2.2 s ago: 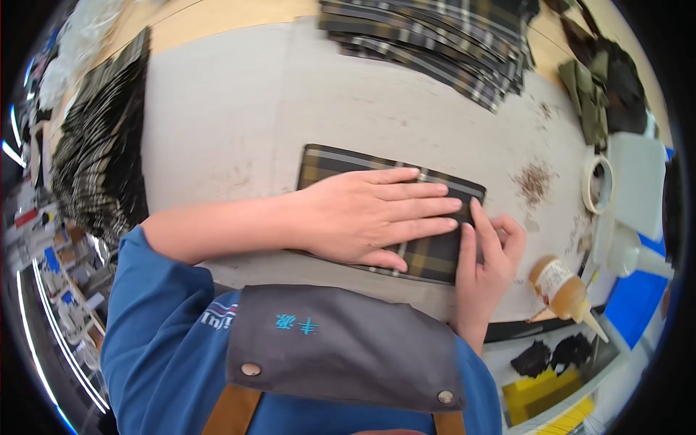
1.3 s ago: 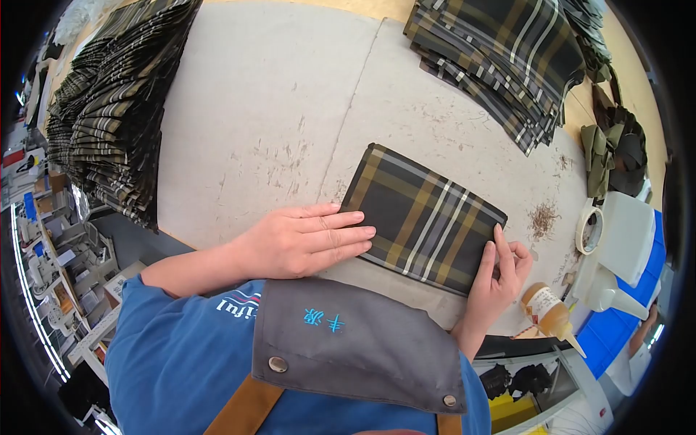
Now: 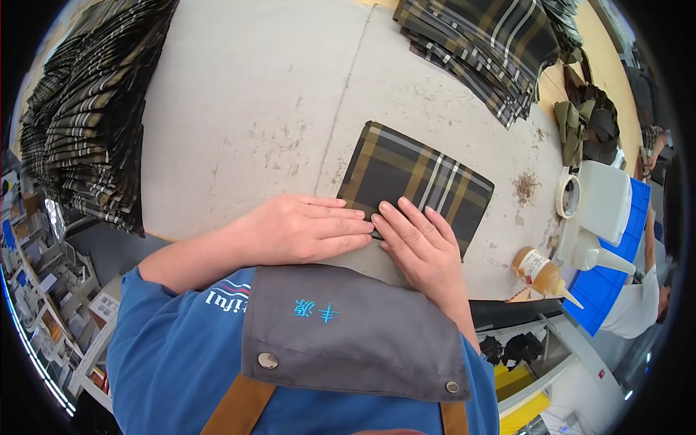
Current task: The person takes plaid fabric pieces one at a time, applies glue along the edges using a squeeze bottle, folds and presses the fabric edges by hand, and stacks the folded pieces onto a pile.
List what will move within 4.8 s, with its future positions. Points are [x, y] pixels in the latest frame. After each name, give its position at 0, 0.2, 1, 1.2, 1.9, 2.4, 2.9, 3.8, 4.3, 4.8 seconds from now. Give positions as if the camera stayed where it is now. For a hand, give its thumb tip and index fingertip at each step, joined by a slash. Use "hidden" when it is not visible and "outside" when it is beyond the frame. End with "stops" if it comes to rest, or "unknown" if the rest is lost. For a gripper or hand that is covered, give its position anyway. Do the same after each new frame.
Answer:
folded plaid fabric piece: [416, 188] [418, 189] [425, 199] [424, 200] [416, 194] [417, 195] [428, 200] [424, 198] [429, 202] [422, 198]
left hand: [337, 243]/[365, 234] [341, 214]/[366, 182] [359, 222]/[369, 173] [356, 218]/[366, 172] [372, 265]/[405, 216] [372, 276]/[394, 213] [394, 208]/[417, 149] [413, 250]/[439, 184] [379, 201]/[385, 139] [368, 162]/[366, 140]
right hand: [387, 244]/[379, 216] [389, 241]/[378, 220] [389, 247]/[393, 208] [355, 249]/[387, 173] [428, 230]/[484, 186] [429, 226]/[488, 187] [413, 241]/[470, 185] unknown

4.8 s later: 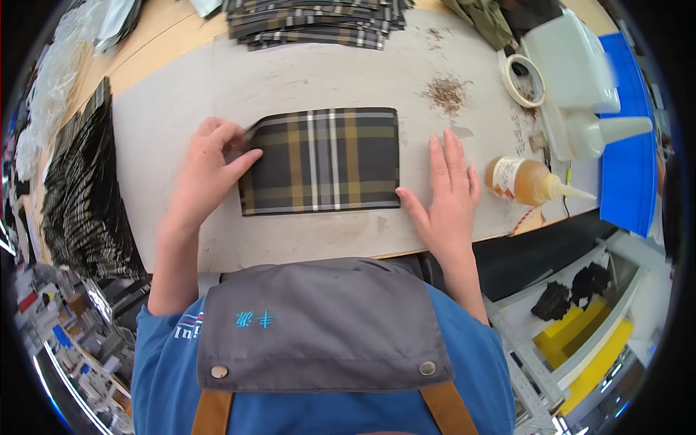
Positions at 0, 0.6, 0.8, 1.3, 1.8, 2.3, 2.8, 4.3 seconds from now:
folded plaid fabric piece: [321, 160] [274, 195] [286, 227] [300, 317] [315, 332] [289, 286] [304, 288] [309, 179]
left hand: [248, 153]/[239, 138] [218, 217]/[224, 166] [188, 231]/[199, 211] [181, 285]/[194, 287] [247, 334]/[242, 297] [132, 272]/[136, 226] [149, 245]/[159, 221] [362, 202]/[368, 131]
right hand: [396, 190]/[436, 138] [323, 148]/[325, 135] [388, 165]/[390, 161] [413, 289]/[417, 274] [372, 315]/[372, 296] [429, 272]/[440, 248] [452, 278]/[447, 273] [391, 137]/[392, 145]

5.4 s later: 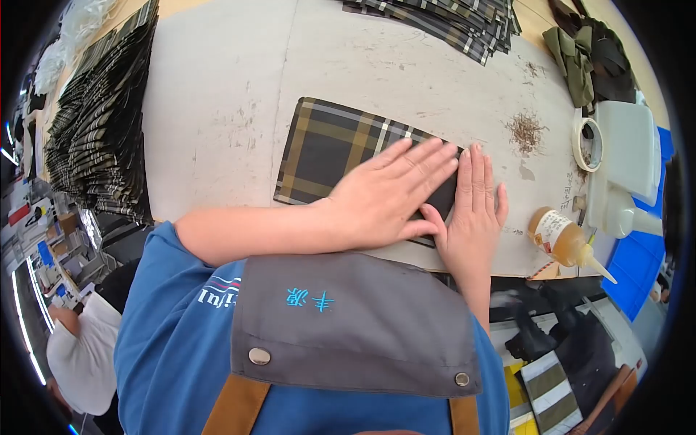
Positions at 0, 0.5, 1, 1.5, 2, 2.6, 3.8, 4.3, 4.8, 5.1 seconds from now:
folded plaid fabric piece: [368, 169] [381, 175] [402, 187] [447, 218] [451, 264] [437, 291] [435, 232] [417, 213] [440, 209] [433, 178]
left hand: [434, 228]/[452, 155] [341, 150]/[318, 86] [406, 162]/[404, 140] [399, 198]/[411, 185] [388, 225]/[411, 201] [407, 265]/[436, 246] [316, 255]/[328, 219] [325, 204]/[316, 154] [405, 172]/[395, 85] [340, 141]/[324, 56]
right hand: [419, 205]/[467, 153] [451, 199]/[499, 158] [476, 212]/[515, 176] [502, 229]/[497, 217] [526, 277]/[513, 266] [489, 290]/[532, 238] [549, 269]/[555, 238] [491, 268]/[502, 251] [455, 272]/[460, 259] [488, 250]/[500, 243]

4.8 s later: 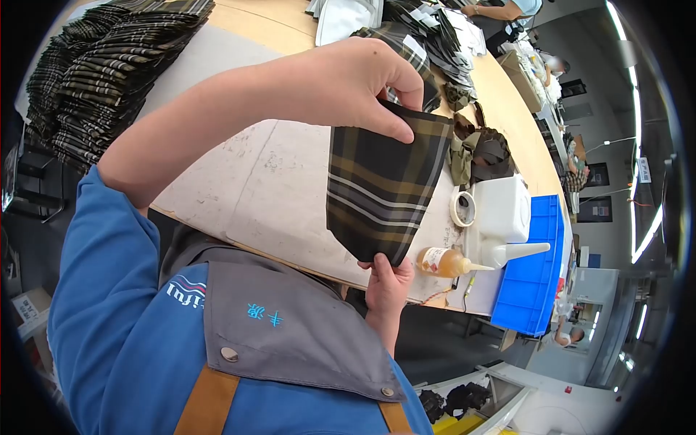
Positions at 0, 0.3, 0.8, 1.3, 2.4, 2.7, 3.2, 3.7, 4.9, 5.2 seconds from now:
folded plaid fabric piece: [383, 185] [374, 182] [311, 189] [303, 180] outside outside hidden hidden hidden hidden
plaid fabric piece with white patch: hidden hidden hidden hidden hidden hidden [398, 66] [403, 71] [337, 181] [337, 183]
left hand: [399, 135]/[397, 122] [376, 133]/[371, 112] [291, 180]/[300, 139] [287, 240]/[304, 194] outside [163, 2]/outside outside [390, 95]/[394, 90] [310, 232]/[332, 229] [318, 243]/[339, 228]
right hand: [376, 256]/[379, 247] [394, 250]/[402, 245] [352, 216]/[378, 189] [319, 243]/[317, 223] [346, 236]/[359, 217] [345, 235]/[352, 219] [345, 232]/[354, 221] [349, 235]/[358, 223] [425, 269]/[432, 243] [452, 266]/[447, 240]

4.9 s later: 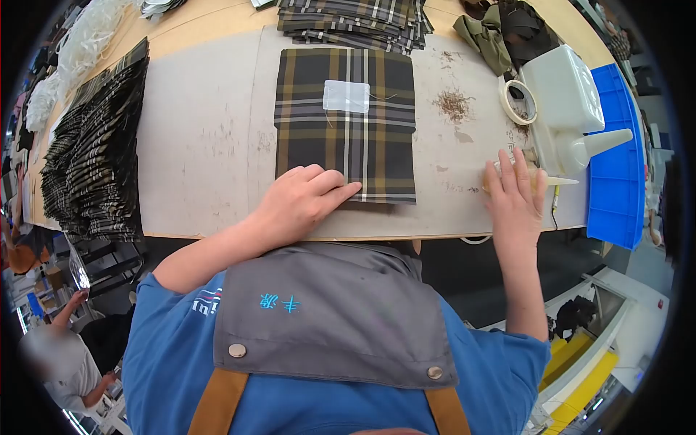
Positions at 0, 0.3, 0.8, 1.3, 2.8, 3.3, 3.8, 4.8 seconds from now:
glue squeeze bottle: [513, 178] [513, 178] [531, 170] [498, 126] [497, 123] [495, 125] [493, 146] [520, 165]
left hand: [332, 198]/[353, 185] [339, 209]/[356, 183] [393, 130]/[408, 116] [390, 132]/[407, 111] unknown
right hand: [491, 194]/[490, 159] [524, 182]/[508, 150] [525, 190]/[526, 129] [510, 137]/[482, 99] [509, 123]/[481, 104] [507, 125]/[478, 105] [507, 155]/[471, 125] [543, 200]/[500, 126]

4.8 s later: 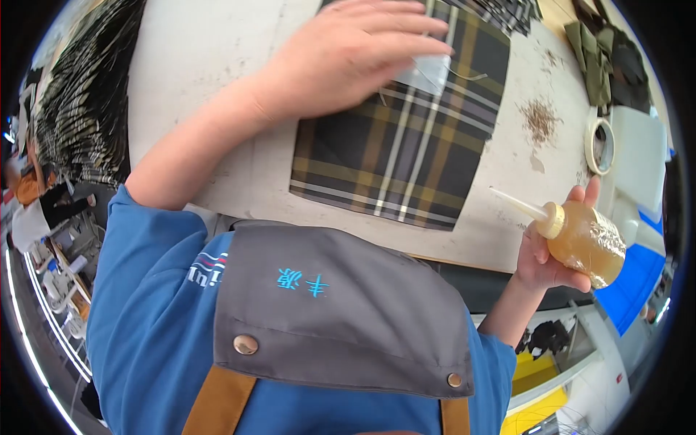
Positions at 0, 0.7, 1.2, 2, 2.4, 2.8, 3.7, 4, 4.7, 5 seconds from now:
plaid fabric piece with white patch: [402, 114] [402, 114] [402, 114] [402, 114] [402, 114] [402, 114] [404, 103] [399, 95] [344, 72] [343, 74]
glue squeeze bottle: [584, 243] [440, 38] [425, 34] [410, 87] [382, 139] [434, 86] [554, 197] [553, 224] [559, 222] [555, 216]
left hand: [403, 59]/[436, 47] [291, 39]/[324, 29] unknown
right hand: [585, 299]/[583, 181] [417, 48]/[422, 14] [387, 49]/[412, 11] [368, 108]/[396, 55] [352, 191]/[366, 99] [412, 113]/[420, 48] [581, 235]/[532, 150] [571, 261]/[541, 177] [566, 244]/[558, 178] [559, 232]/[551, 172]

